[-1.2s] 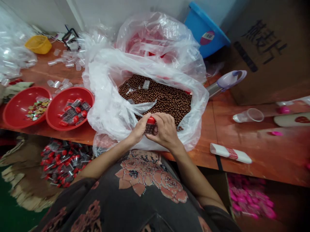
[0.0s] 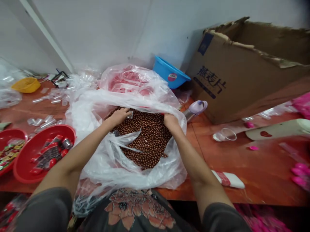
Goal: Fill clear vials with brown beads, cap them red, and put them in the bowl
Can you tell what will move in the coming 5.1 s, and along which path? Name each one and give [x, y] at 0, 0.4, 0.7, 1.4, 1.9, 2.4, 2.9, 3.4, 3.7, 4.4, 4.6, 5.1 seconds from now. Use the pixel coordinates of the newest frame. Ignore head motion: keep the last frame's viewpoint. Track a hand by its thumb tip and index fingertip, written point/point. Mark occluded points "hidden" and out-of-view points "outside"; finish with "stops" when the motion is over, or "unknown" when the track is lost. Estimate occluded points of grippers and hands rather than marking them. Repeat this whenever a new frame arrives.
clear plastic vial: [130, 115] [134, 120] [143, 141] [155, 134] [158, 133] [154, 138] [143, 144] [142, 149] [143, 152] [143, 154] stops
red vial cap: hidden [163, 120] [162, 120] [169, 145] [168, 155] [169, 147] [157, 146] [155, 142] [144, 148] [144, 151] [146, 148] [145, 153]
left hand: [126, 116]/[133, 114] [133, 125]/[135, 121] [142, 142]/[142, 143] [156, 135]/[155, 136] [159, 136]/[156, 135] [154, 142]/[154, 135] [143, 150]/[143, 141] [141, 156]/[143, 146] [142, 159]/[145, 148] [143, 162]/[146, 150] stops
right hand: [166, 118]/[163, 113] [165, 123]/[161, 120] [164, 124]/[161, 121] [164, 145]/[164, 144] [166, 155]/[166, 155] [169, 151]/[168, 142] [159, 152]/[158, 143] [158, 147]/[155, 138] [150, 152]/[145, 146] [148, 156]/[144, 149] [141, 163]/[144, 147] [147, 157]/[144, 153]

